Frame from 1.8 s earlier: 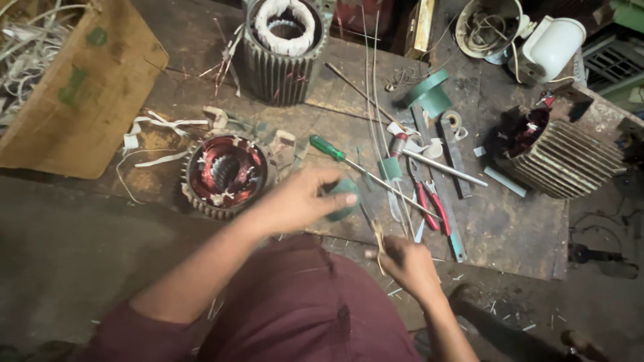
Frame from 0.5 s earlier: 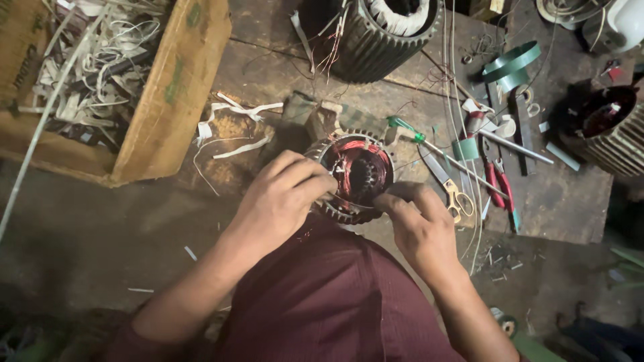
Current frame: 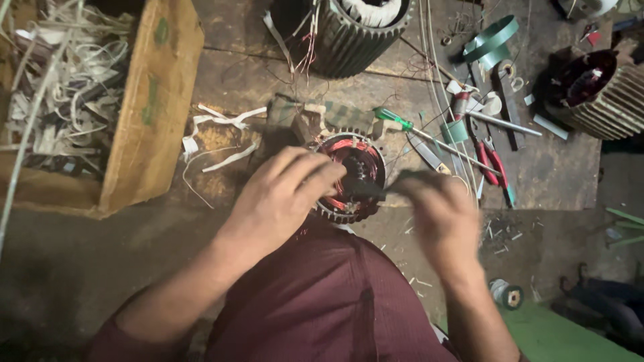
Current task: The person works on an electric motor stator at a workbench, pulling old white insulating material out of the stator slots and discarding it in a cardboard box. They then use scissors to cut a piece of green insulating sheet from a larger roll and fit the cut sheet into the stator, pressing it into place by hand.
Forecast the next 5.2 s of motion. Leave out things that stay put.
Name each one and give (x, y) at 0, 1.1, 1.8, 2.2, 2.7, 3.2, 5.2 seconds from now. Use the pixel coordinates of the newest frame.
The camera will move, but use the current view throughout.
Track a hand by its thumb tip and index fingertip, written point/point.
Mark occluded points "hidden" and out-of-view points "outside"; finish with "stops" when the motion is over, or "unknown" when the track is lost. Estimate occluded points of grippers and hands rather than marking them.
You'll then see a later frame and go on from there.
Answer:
small leaf-shaped green insulation piece: (363, 189) (406, 193) (374, 199) (349, 206) (351, 202) (349, 198) (329, 175)
left hand: (328, 194)/(336, 170) (363, 198)/(366, 183) (355, 170)/(349, 158) (319, 206)/(337, 189) (320, 211)/(333, 195) (315, 218)/(334, 197) unknown
right hand: (418, 195)/(407, 182) (434, 213)/(442, 206) (397, 208)/(395, 197) (381, 217)/(362, 197) (399, 211)/(380, 193) (386, 210)/(375, 194) outside

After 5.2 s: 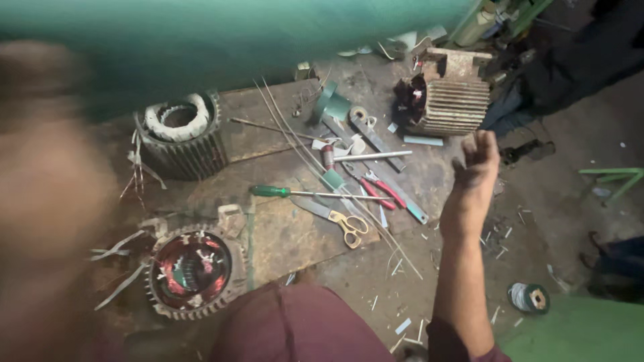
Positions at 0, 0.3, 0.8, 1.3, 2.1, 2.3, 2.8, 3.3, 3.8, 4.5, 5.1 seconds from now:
brass-handled scissors: (335, 216) (335, 216) (335, 216) (335, 216) (335, 216) (335, 216) (335, 216) (335, 216) (343, 232) (367, 223) (377, 229)
large roll of green insulating sheet: hidden (390, 138) (402, 107) (503, 135) (493, 159) (467, 73) (443, 105) (439, 108) (434, 105) (431, 107) (425, 106)
right hand: (475, 170)/(484, 137) (476, 157)/(490, 138) (538, 153)/(529, 148) (588, 111)/(580, 108) unknown

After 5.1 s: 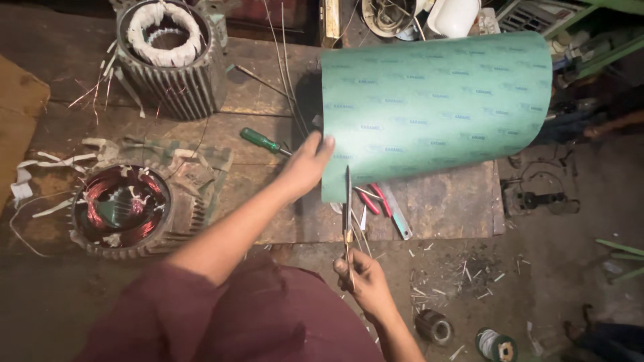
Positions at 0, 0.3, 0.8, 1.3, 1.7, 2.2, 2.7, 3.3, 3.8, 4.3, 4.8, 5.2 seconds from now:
brass-handled scissors: (348, 229) (344, 215) (327, 200) (321, 200) (315, 208) (315, 214) (307, 200) (311, 202) (304, 199) (305, 207) (296, 201) (292, 196)
large roll of green insulating sheet: (435, 106) (428, 108) (415, 107) (408, 106) (396, 110) (389, 111) (387, 112) (382, 120) (371, 122) (365, 128) (363, 139) (366, 146)
left hand: (343, 135)/(336, 132) (330, 142)/(321, 144) (317, 169)/(308, 174) (311, 165)/(305, 172) (299, 121)/(286, 110) (288, 116)/(281, 97) (292, 155)/(269, 108) (275, 128)/(267, 114) (277, 163)/(245, 108) (265, 144)/(243, 94) (269, 163)/(249, 108) (267, 170)/(250, 118)
right hand: (336, 262)/(341, 273) (348, 244)/(337, 259) (336, 229)/(330, 245) (320, 232)/(322, 240) (323, 242)/(323, 252) (324, 250)/(329, 259) (323, 232)/(321, 247) (326, 244)/(333, 252) (321, 237)/(321, 244) (318, 248)/(322, 252) (308, 238)/(315, 245) (301, 235)/(310, 241)

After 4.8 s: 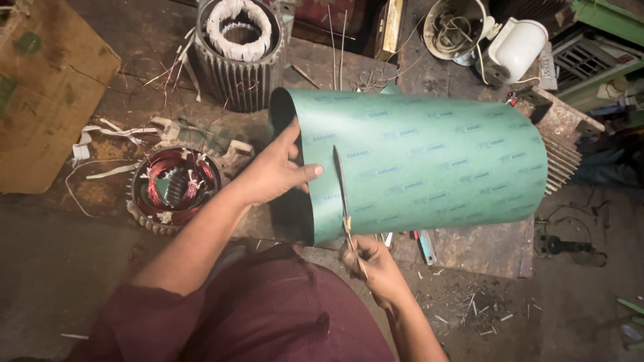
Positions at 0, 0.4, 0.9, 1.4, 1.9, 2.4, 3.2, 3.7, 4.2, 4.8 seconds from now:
brass-handled scissors: (346, 217) (343, 212) (342, 214) (337, 193) (336, 227) (327, 209) (312, 161) (357, 179) (471, 278) (469, 249)
large roll of green insulating sheet: (418, 163) (419, 171) (422, 171) (422, 182) (420, 184) (419, 192) (420, 200) (442, 201) (434, 217) (463, 207)
long curled green insulation strip: hidden hidden hidden hidden hidden hidden hidden (291, 194) (290, 189) (220, 197)
left hand: (320, 172)/(308, 114) (317, 179)/(308, 124) (313, 158)/(288, 81) (312, 177)/(295, 106) (297, 136)/(289, 93) (292, 143)/(280, 83) (277, 125)/(257, 63) (288, 159)/(282, 132) (294, 237)/(319, 195) (334, 195)/(344, 176)
right hand: (343, 252)/(346, 259) (336, 247)/(342, 254) (340, 250)/(337, 254) (334, 229)/(337, 236) (329, 265)/(341, 271) (320, 247)/(332, 257) (312, 192)/(314, 208) (355, 218)/(354, 228) (455, 272)/(455, 288) (459, 236)/(473, 231)

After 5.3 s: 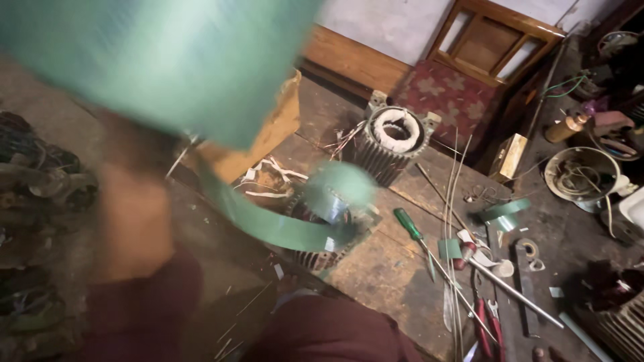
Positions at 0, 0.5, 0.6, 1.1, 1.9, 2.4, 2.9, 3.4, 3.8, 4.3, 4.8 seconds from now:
brass-handled scissors: hidden hidden hidden outside outside outside outside outside outside outside (451, 328)
large roll of green insulating sheet: (171, 60) (134, 33) (123, 25) (162, 20) hidden hidden hidden hidden hidden hidden hidden
long curled green insulation strip: (292, 216) (164, 102) (157, 94) (205, 60) (280, 288) (314, 198) (325, 230) (436, 278) (537, 289) (546, 295) (576, 303)
left hand: (146, 24)/(165, 26) (125, 56)/(151, 73) (91, 38)/(130, 51) (241, 147)/(241, 131) (263, 233)/(282, 217) (305, 195)/(307, 200) (332, 247)/(338, 237) (408, 256)/(413, 245) (494, 257)/(502, 235) (496, 246)/(509, 240) (538, 270)/(527, 247)
right hand: (506, 316)/(523, 323) (486, 311)/(498, 314) (482, 316)/(493, 317) (366, 298)/(379, 277) (338, 325)/(333, 312) (342, 245)/(350, 240) (343, 266)/(357, 256) outside outside outside (445, 352)/(422, 349)

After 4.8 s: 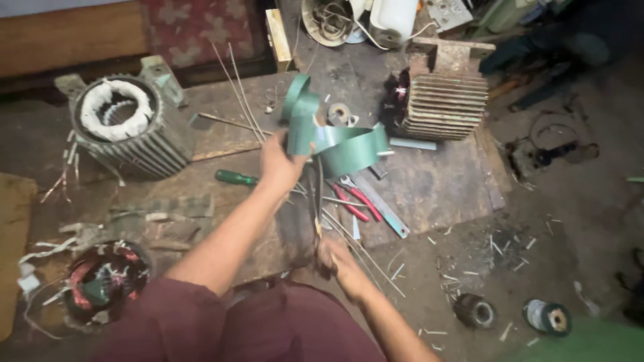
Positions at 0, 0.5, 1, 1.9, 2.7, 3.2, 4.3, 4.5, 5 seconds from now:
brass-handled scissors: (318, 223) (324, 187) (351, 187) (322, 248) (337, 229) (349, 217) (351, 204) (347, 209) (326, 230)
long curled green insulation strip: (340, 147) (342, 160) (367, 126) stops
short green insulation piece: hidden hidden (311, 193) (294, 141) (315, 177) (326, 198) (329, 221) (320, 230) (294, 229)
left hand: (322, 133)/(306, 119) (322, 136)/(312, 126) (298, 170)/(315, 159) (285, 131)/(280, 137) (308, 165)/(299, 154) (322, 186)/(314, 177) (316, 235)/(322, 217) (313, 214)/(303, 176) (300, 190)/(294, 201)
right hand: (321, 248)/(312, 258) (321, 201)/(312, 219) (334, 211)/(329, 202) (317, 297)/(313, 276) (331, 271)/(324, 266) (354, 251)/(335, 252) (340, 244)/(332, 240) (324, 247)/(324, 246) (325, 280)/(325, 270)

